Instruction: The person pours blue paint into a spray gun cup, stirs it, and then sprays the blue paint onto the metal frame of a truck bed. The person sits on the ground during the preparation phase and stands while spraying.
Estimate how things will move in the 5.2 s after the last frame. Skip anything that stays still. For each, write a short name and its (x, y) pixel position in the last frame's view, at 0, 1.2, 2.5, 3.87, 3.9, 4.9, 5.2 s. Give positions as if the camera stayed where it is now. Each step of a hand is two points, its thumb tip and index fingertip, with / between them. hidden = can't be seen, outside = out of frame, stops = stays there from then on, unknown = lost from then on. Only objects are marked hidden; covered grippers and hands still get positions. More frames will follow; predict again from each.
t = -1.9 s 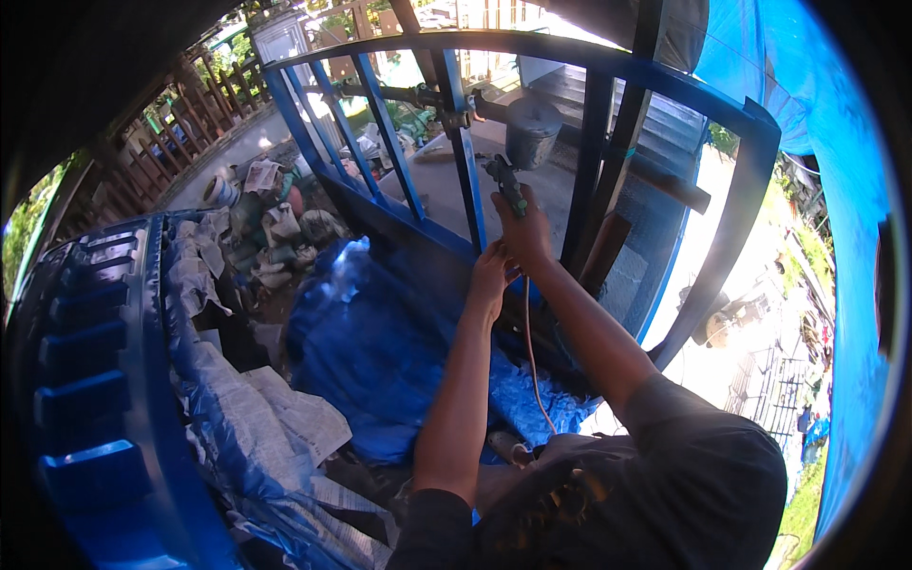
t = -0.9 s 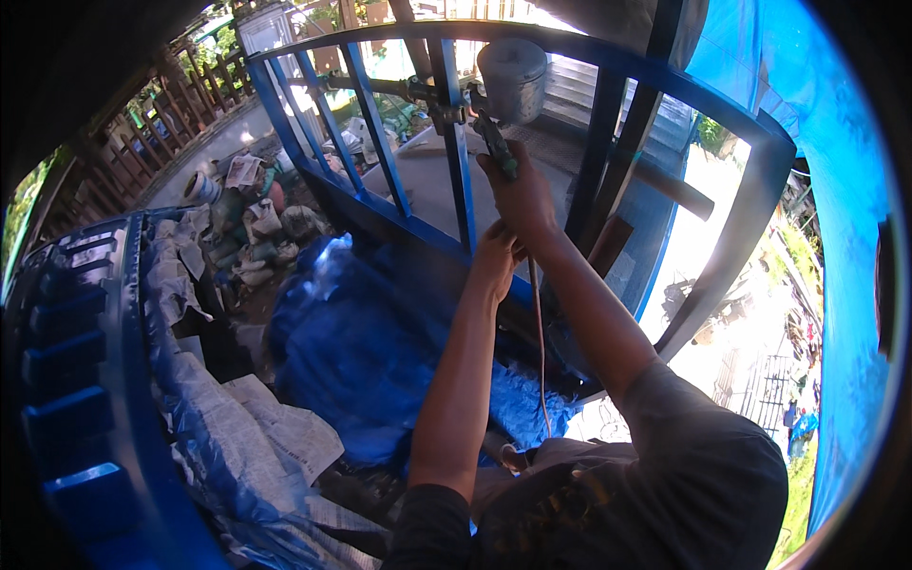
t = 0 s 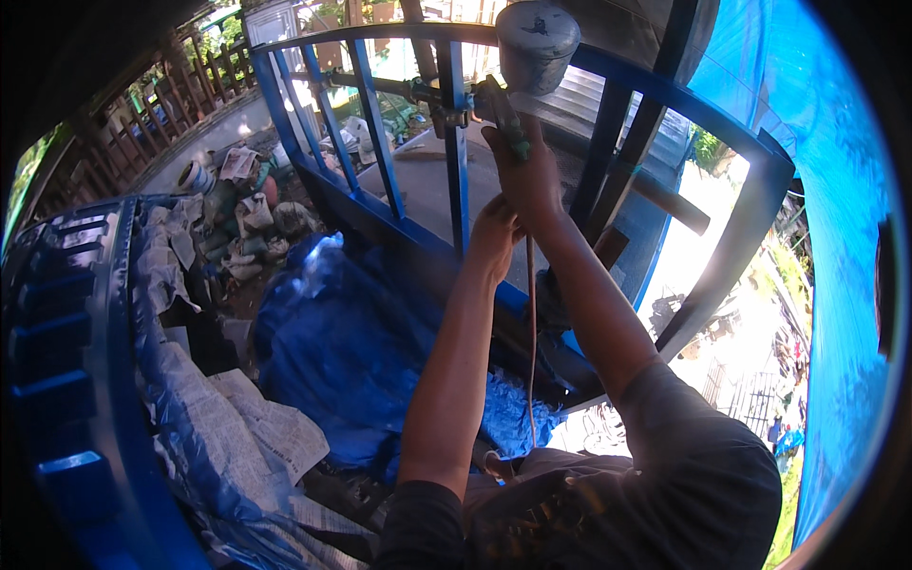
metal spray gun with paint cup: (522, 85) (596, 141) (698, 165) (602, 241) (600, 241) (482, 281) (423, 306)
orange air hose: (532, 339) (549, 359) (653, 393) (633, 431) (629, 430) (494, 432) (464, 432)
left hand: (521, 194)/(525, 189) (468, 296)/(473, 286) (615, 327)/(613, 303) (654, 214)/(571, 112) (653, 212)/(564, 110) (362, 562)/(327, 539) outside
right hand: (487, 133)/(510, 122) (582, 169)/(562, 185) (665, 215)/(678, 201) (578, 333)/(582, 283) (575, 335)/(579, 285) (485, 335)/(474, 318) (436, 355)/(421, 338)

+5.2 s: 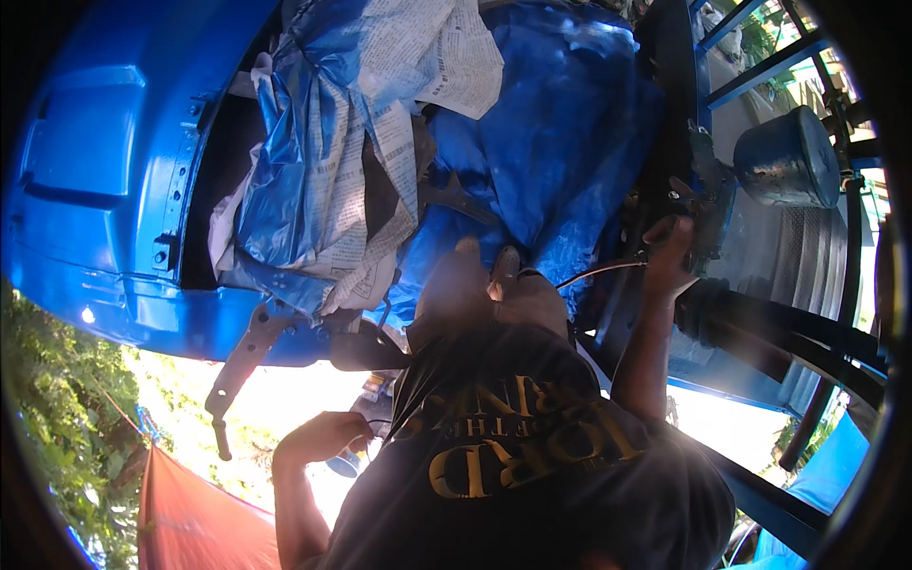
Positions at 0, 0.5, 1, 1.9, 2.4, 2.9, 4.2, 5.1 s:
metal spray gun with paint cup: (730, 182) (677, 152) (624, 116) (692, 237) (705, 385) (761, 451) (833, 417) (833, 375)
orange air hose: (598, 269) (583, 222) (553, 187) (615, 265) (617, 358) (646, 359) (644, 339) (666, 321)
left hand: (362, 433)/(373, 435) (443, 299)/(442, 299) (436, 237)/(427, 203) (408, 184)/(418, 164) (411, 143)/(415, 127) (428, 140)/(427, 121) (433, 152)/(436, 125) (425, 145)/(429, 124)
right hand: (686, 212)/(686, 186) (640, 177)/(643, 159) (599, 141)/(600, 120) (649, 251)/(672, 239) (681, 364)/(696, 359) (762, 458)/(779, 450) (828, 385)/(831, 401) (825, 343)/(838, 347)

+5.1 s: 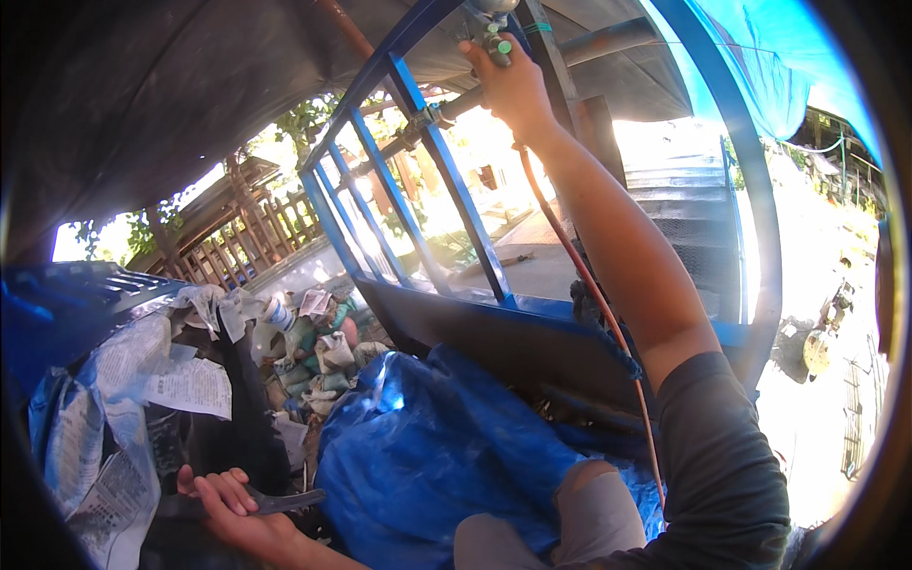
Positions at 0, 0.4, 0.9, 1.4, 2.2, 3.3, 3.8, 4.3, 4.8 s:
metal spray gun with paint cup: (490, 28) (432, 65) hidden hidden (421, 76) (405, 85) (411, 88) (444, 89) (617, 5)
orange air hose: (601, 306) (483, 195) hidden hidden (532, 298) (540, 292) (530, 307) (524, 351) (641, 318)
left hand: (197, 484)/(186, 458) (200, 492)/(183, 465) (174, 501)/(174, 466) (184, 488)/(174, 470) (199, 496)/(182, 468) (201, 498)/(181, 468) (201, 496)/(182, 466) (199, 492)/(182, 463) (203, 485)/(215, 493)
right hand: (461, 48)/(484, 48) (411, 88)/(433, 84) unknown

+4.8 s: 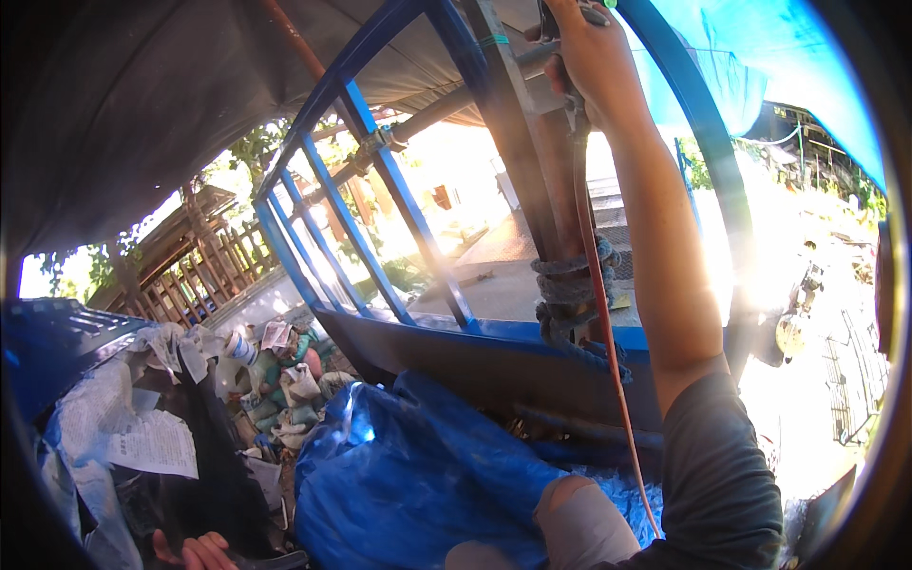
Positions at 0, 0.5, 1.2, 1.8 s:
metal spray gun with paint cup: (573, 14) (521, 13) (512, 18) outside
orange air hose: (608, 342) (615, 335) (612, 330) (623, 330)
left hand: (177, 552)/(191, 560) (179, 550)/outside (195, 559)/(189, 542) (178, 550)/(218, 567)
right hand: outside/(541, 22) outside (479, 2)/(497, 9) outside

